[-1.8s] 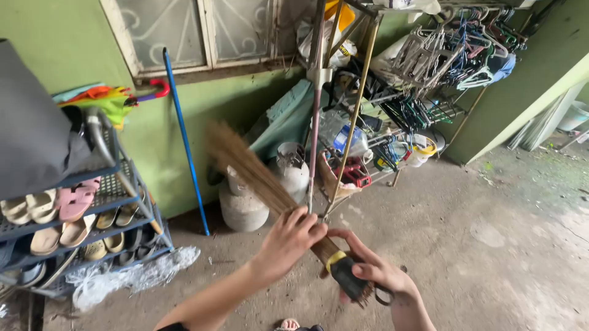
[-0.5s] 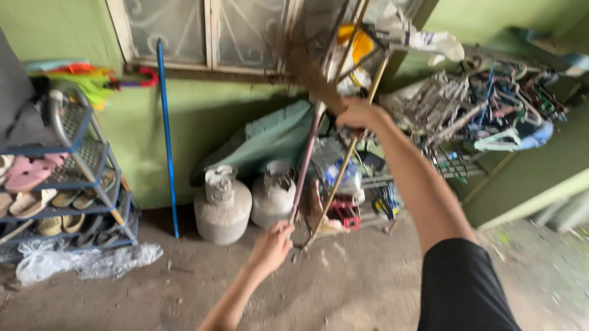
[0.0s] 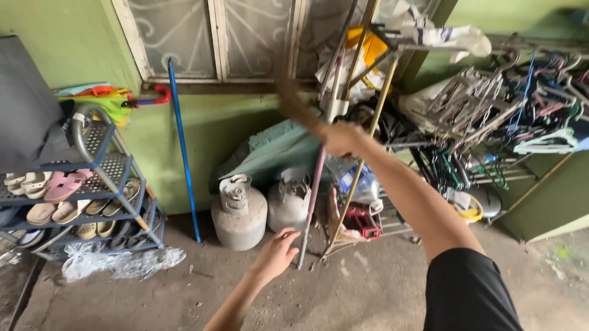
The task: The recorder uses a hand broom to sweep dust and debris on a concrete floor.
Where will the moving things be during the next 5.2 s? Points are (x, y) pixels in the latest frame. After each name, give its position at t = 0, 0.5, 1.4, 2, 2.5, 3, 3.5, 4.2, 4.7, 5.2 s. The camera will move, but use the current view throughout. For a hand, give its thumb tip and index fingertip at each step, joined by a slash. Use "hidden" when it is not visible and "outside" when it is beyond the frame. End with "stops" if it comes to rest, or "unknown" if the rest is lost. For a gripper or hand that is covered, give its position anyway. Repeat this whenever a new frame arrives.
stick hand broom: (304, 115) (274, 128) (328, 65) (284, 97) (236, 101) (220, 141) (198, 247) (178, 264) (172, 249) (149, 284)
crumpled clear plastic bag: (121, 263) (121, 263) (121, 263) (121, 263) (121, 263) (121, 263) (121, 263) (90, 244) (93, 253) (74, 262)
left hand: (293, 251)/(294, 234) (264, 249)/(261, 233) (249, 242)/(246, 227) (244, 243)/(241, 228) (222, 260)/(217, 247) (212, 276)/(207, 263) outside outside outside outside
right hand: (334, 148)/(328, 126) (304, 148)/(293, 128) (364, 89)/(366, 83) (302, 114)/(307, 104) (261, 117)/(259, 100) (266, 149)/(259, 127) (245, 250)/(233, 229) (211, 252)/(204, 251) (206, 249)/(198, 245) (172, 301)/(170, 284)

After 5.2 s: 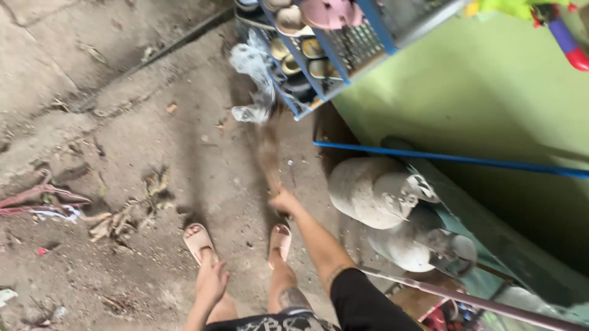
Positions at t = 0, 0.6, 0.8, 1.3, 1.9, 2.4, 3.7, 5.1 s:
stick hand broom: (271, 164) (214, 140) (184, 192) (323, 195) (332, 199) (334, 172) (280, 242) (307, 310)
crumpled clear plastic bag: (255, 78) (190, 51) (75, 80) hidden hidden hidden hidden hidden
left hand: (228, 270)/(222, 257) (149, 260)/(145, 250) (151, 270)/(149, 259) (196, 267)/(193, 256) (232, 276)/(228, 268) (233, 282)/(228, 274) (192, 319)/(189, 307) outside
right hand: (269, 202)/(279, 181) (231, 183)/(240, 167) (249, 245)/(241, 215) (316, 238)/(322, 231) (327, 245)/(332, 238) (341, 221)/(348, 204) (263, 298)/(268, 291) outside

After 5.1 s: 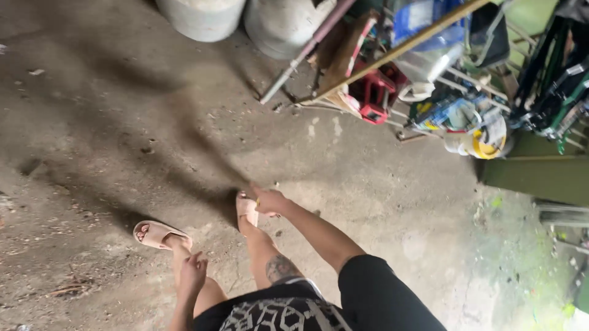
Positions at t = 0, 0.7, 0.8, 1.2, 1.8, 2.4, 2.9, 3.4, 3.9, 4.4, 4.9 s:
stick hand broom: (216, 154) (336, 203) (350, 209) (382, 196) (387, 184) (354, 130) (340, 133) (339, 152) (323, 186) (305, 218) (322, 175)
short wooden block: hidden hidden hidden hidden hidden hidden (307, 101) (279, 117) stops
left hand: (206, 254)/(202, 246) (254, 264)/(250, 255) (266, 272)/(262, 261) (298, 240)/(292, 232) (325, 203)/(322, 196) (308, 194)/(304, 187) (310, 191)/(305, 185) (310, 188)/(306, 183) (308, 233)/(303, 228) (287, 302)/(278, 295) (270, 301)/(259, 294)
right hand: (257, 207)/(253, 181) (347, 274)/(355, 260) (355, 279)/(364, 267) (389, 251)/(398, 240) (377, 231)/(388, 225) (360, 160)/(366, 147) (353, 164)/(357, 156) (355, 192)/(360, 181) (357, 238)/(361, 221) (345, 260)/(344, 242) (337, 213)/(339, 203)

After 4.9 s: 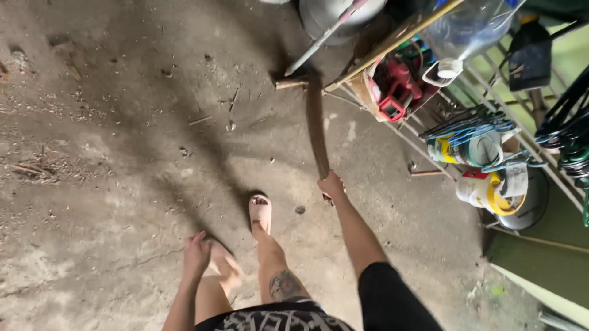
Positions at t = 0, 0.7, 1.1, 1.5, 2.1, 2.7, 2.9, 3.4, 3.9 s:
stick hand broom: (318, 136) (194, 159) (219, 115) (245, 173) (32, 187) (241, 248) (105, 210) (165, 257) outside
short wooden block: (292, 84) (202, 68) (206, 57) hidden hidden hidden hidden hidden hidden
left hand: (211, 239)/(204, 228) (148, 261)/(143, 251) (118, 273)/(114, 264) (108, 272)/(106, 263) (98, 297)/(96, 284) outside/(72, 330) outside outside outside
right hand: (319, 180)/(325, 174) (216, 219)/(230, 199) (210, 167)/(218, 162) (241, 252)/(256, 237) (114, 254)/(129, 220) (211, 285)/(213, 293) (97, 282)/(112, 267) outside/(139, 318) outside

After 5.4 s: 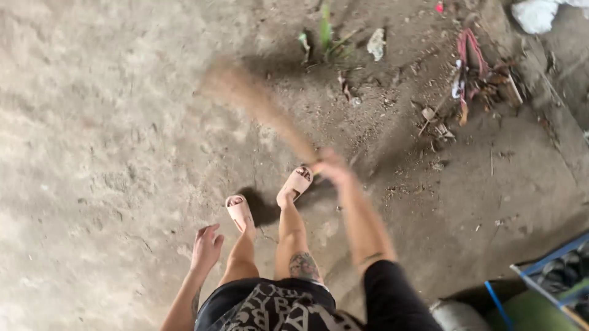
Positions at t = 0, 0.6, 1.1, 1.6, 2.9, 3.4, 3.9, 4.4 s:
stick hand broom: (267, 115) (201, 212) (306, 134) (289, 183) (212, 42) outside outside outside
green leaves: (326, 29) (326, 29) (350, 30) outside stops
left hand: (222, 235)/(218, 223) (225, 245)/(222, 232) (190, 269)/(185, 260) (191, 267)/(187, 255) (212, 83)/(208, 71) (218, 85)/(212, 79) (223, 49)/(216, 42) (247, 66)/(244, 62)
right hand: (307, 169)/(308, 161) (238, 266)/(245, 256) (303, 181)/(303, 178) (325, 216)/(321, 223) (343, 31)/(329, 43) outside outside outside

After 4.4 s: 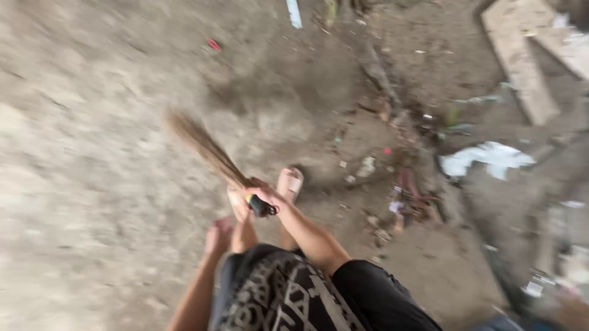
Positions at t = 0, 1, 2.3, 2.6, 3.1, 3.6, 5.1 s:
stick hand broom: (221, 164) (173, 111) outside outside outside outside outside
flat white strip: (294, 13) (294, 13) outside (529, 43) stops
left hand: (233, 227)/(232, 219) (144, 146)/(139, 135) (194, 43)/(188, 34) (180, 2)/outside outside outside outside
right hand: (248, 190)/(250, 187) (199, 135)/(204, 134) outside outside outside outside outside

